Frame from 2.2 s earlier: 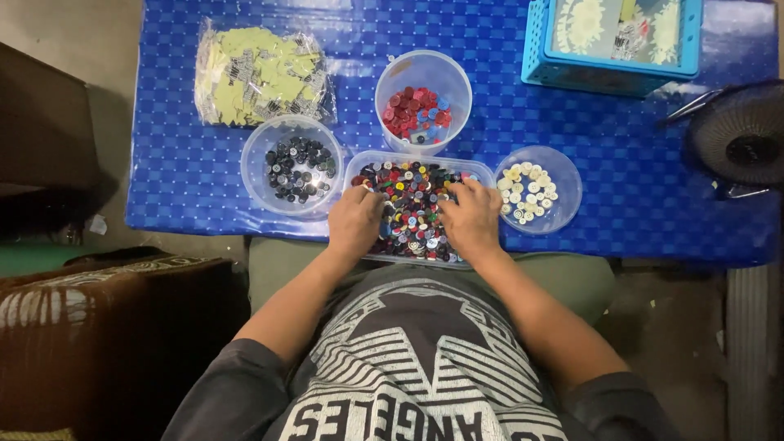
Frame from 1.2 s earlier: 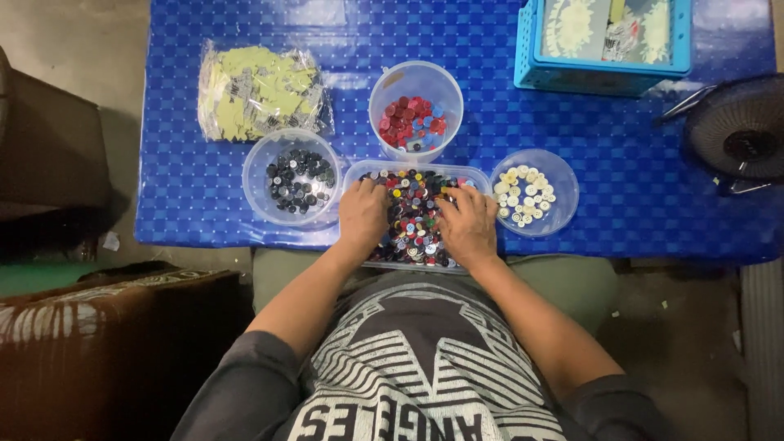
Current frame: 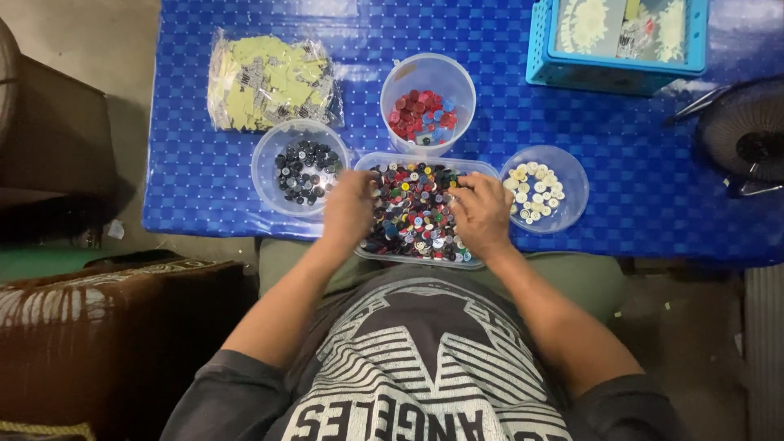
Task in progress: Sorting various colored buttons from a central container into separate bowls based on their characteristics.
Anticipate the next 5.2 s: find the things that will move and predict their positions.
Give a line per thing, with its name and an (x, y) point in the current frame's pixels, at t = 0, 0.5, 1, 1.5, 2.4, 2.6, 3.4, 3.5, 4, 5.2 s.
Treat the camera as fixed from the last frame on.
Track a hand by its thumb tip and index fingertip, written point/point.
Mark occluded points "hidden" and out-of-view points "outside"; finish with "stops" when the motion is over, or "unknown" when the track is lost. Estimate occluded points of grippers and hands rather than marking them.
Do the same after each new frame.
small red button: hidden hidden (452, 205) (461, 213) (454, 172) (443, 117) hidden hidden hidden hidden
left hand: (368, 195)/(377, 180) (374, 200)/(378, 189) (390, 207)/(383, 210) (394, 204)/(387, 209) (384, 196)/(387, 195) (377, 192)/(382, 191) (405, 233)/(405, 214) (405, 230)/(405, 214) (394, 216)/(395, 208) (398, 194)/(398, 193)
right hand: (451, 199)/(452, 193) (441, 199)/(443, 189) (450, 208)/(452, 210) (469, 203)/(466, 207) (459, 167)/(455, 175) (456, 117)/(448, 119) (457, 233)/(456, 221) (449, 234)/(449, 225) (429, 223)/(433, 221) (454, 216)/(460, 218)

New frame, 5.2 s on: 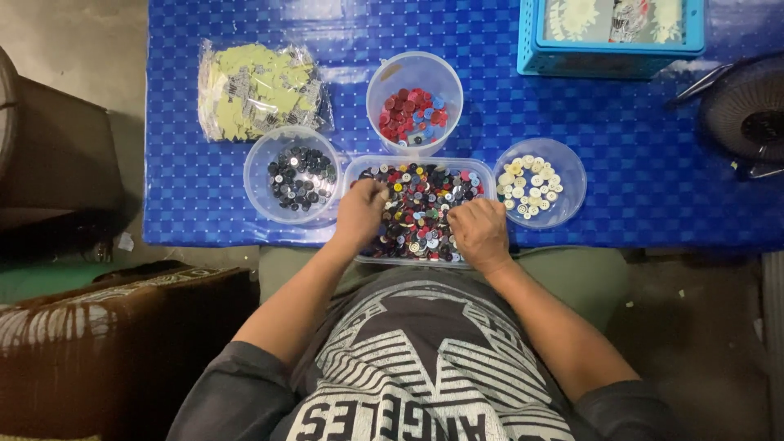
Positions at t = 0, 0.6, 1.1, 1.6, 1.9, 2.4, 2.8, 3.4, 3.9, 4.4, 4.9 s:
small dark button: (386, 190) (384, 197) (380, 195) (382, 170) (382, 172) (392, 158) hidden hidden hidden hidden hidden
small cream button: hidden hidden hidden hidden (447, 209) (485, 199) (546, 195) hidden hidden hidden hidden
left hand: (390, 194)/(389, 193) (380, 196)/(381, 191) (377, 194)/(376, 192) (382, 173)/(381, 174) (385, 176)/(381, 177) (393, 159)/(392, 157) (392, 149)/(394, 130) (404, 237)/(402, 222) (398, 205)/(389, 184) (423, 213)/(412, 193) (399, 219)/(395, 217)
right hand: (447, 214)/(453, 215) (447, 215)/(454, 216) (447, 214)/(454, 216) (449, 214)/(453, 216) (450, 205)/(451, 205) (491, 197)/(490, 196) (544, 194)/(544, 186) (442, 231)/(444, 223) (451, 201)/(449, 186) (429, 202)/(422, 186) (446, 225)/(440, 208)

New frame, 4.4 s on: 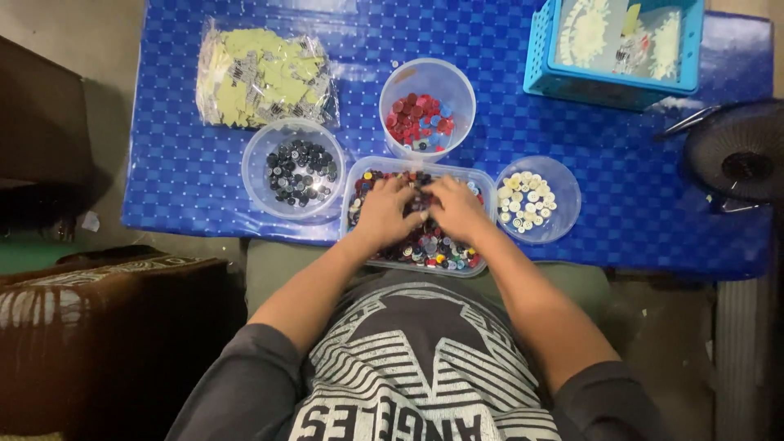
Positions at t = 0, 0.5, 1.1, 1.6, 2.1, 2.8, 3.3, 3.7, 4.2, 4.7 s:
handful of mixed colored buttons: (419, 200) (421, 215) (419, 208) (421, 204) (421, 203) (411, 213) (426, 219) hidden hidden hidden
left hand: (424, 218)/(414, 197) (404, 222)/(399, 220) (397, 188)/(377, 187) (398, 183)/(379, 187) (406, 176)/(393, 189) (414, 176)/(413, 186) (396, 197)/(395, 210) (414, 213)/(418, 236) (380, 206)/(380, 200) (383, 194)/(379, 182)
right hand: (431, 207)/(425, 190) (450, 232)/(445, 215) (444, 204)/(470, 199) (444, 204)/(452, 204) (453, 200)/(447, 201) (428, 202)/(416, 188) (470, 201)/(464, 199) (449, 232)/(430, 232) (460, 221)/(456, 214) (448, 196)/(449, 194)

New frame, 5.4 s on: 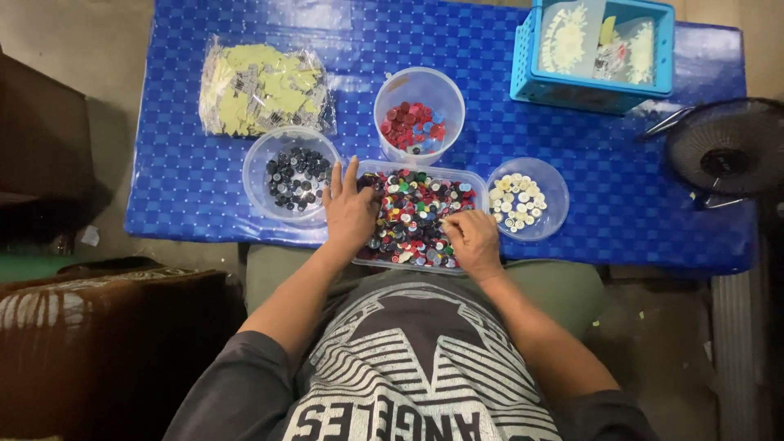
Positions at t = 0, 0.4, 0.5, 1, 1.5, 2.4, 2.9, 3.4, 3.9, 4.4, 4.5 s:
small cream button: hidden hidden hidden hidden hidden (382, 229) (390, 226) (384, 218) (387, 214) (411, 204) (470, 194)
left hand: (374, 206)/(374, 200) (376, 205)/(373, 201) (375, 206)/(371, 202) (384, 205)/(376, 202) (379, 204)/(374, 205) (384, 232)/(383, 225) (388, 229)/(390, 221) (383, 222)/(385, 215) (384, 218)/(385, 212) (415, 204)/(410, 193) (464, 201)/(465, 184)
right hand: (442, 224)/(446, 225) (439, 225)/(448, 225) (440, 225)/(448, 225) (444, 223)/(450, 225) (450, 219)/(454, 223) (450, 238)/(451, 237) (446, 239)/(448, 238) (454, 235)/(453, 233) (520, 206)/(536, 191) (443, 233)/(444, 223) (446, 234)/(447, 229)

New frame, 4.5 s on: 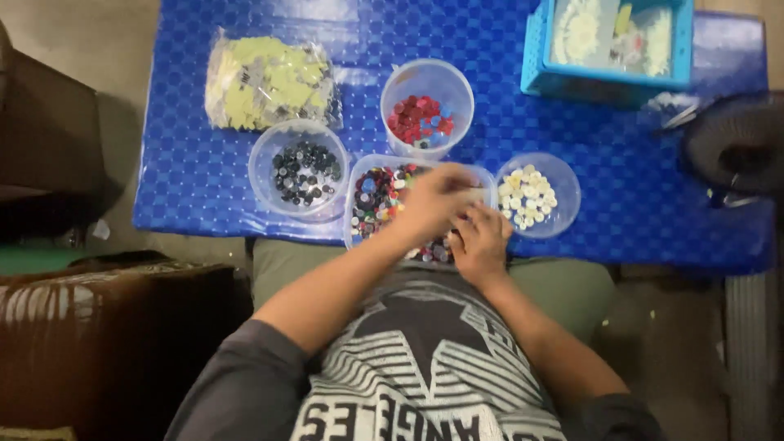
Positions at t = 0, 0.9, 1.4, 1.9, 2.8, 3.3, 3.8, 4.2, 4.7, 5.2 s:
small cream button: hidden (471, 228) (524, 213) hidden hidden hidden hidden hidden hidden hidden
small black button: hidden hidden hidden hidden (383, 198) (384, 196) (385, 199) (363, 187) hidden hidden
left hand: (473, 200)/(474, 183) (380, 213)/(381, 206) (372, 203)/(370, 195) (385, 196)/(375, 188) (381, 196)/(386, 195) (375, 191)/(387, 194) (385, 216)/(389, 204) (366, 190)/(366, 185) (350, 195)/(351, 186) (376, 202)/(374, 201)
right hand: (454, 234)/(454, 228) (468, 225)/(474, 223) (526, 211)/(524, 206) (460, 221)/(460, 213) (454, 223)/(456, 215) stops

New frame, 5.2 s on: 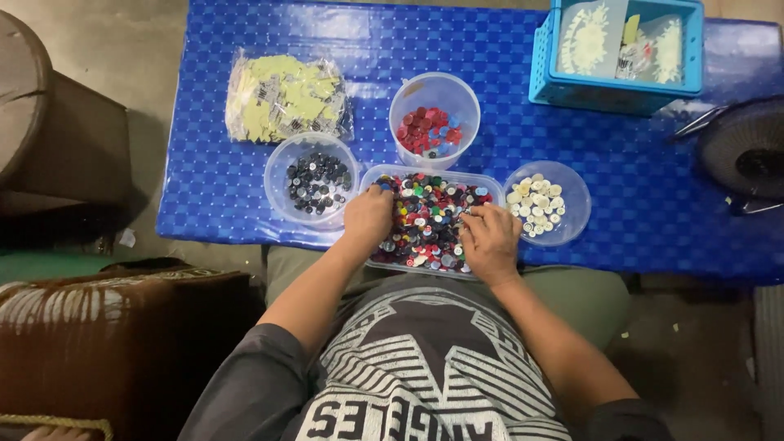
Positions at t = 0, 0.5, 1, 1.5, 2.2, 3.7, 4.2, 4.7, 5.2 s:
left hand: (385, 206)/(383, 206) (386, 202)/(390, 205) (389, 213)/(384, 213) (394, 219)/(388, 218) (382, 209)/(386, 212) (397, 229)/(397, 216) stops
right hand: (462, 229)/(464, 220) (460, 229)/(463, 220) (455, 230)/(460, 222) (443, 236)/(439, 222) (445, 230)/(449, 230) (445, 232)/(450, 225) (454, 228)/(453, 227) (440, 217)/(438, 217) (451, 204)/(448, 195)

